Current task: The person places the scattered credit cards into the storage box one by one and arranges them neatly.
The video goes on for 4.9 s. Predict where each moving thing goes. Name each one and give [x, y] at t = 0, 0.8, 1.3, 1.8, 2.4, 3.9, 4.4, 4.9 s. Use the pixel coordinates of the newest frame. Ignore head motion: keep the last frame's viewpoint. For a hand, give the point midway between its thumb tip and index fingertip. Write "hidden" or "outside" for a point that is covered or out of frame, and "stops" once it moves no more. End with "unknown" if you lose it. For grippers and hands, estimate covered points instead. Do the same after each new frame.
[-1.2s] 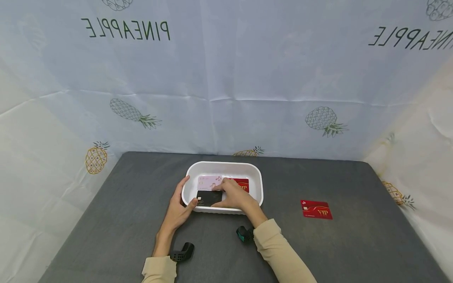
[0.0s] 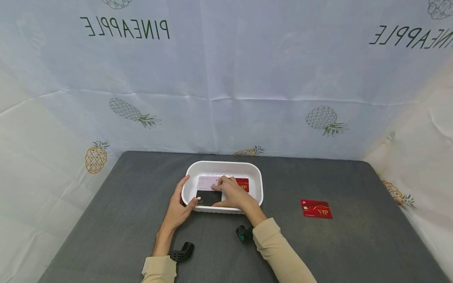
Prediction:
right hand: [211, 200] [208, 197] [216, 183] [235, 179] [267, 185] [328, 209] [326, 212] [326, 212]

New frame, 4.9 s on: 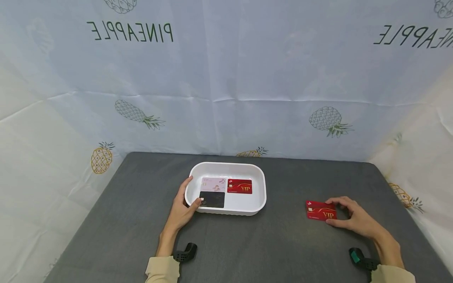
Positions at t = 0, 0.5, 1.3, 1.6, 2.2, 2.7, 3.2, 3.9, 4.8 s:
red VIP card: [321, 211] [321, 211] [317, 202] [309, 192] [275, 181] [252, 182] [238, 190] [237, 196] [238, 199]
right hand: [330, 214] [330, 214] [325, 206] [315, 196] [282, 183] [258, 185] [243, 192] [243, 197] [243, 200]

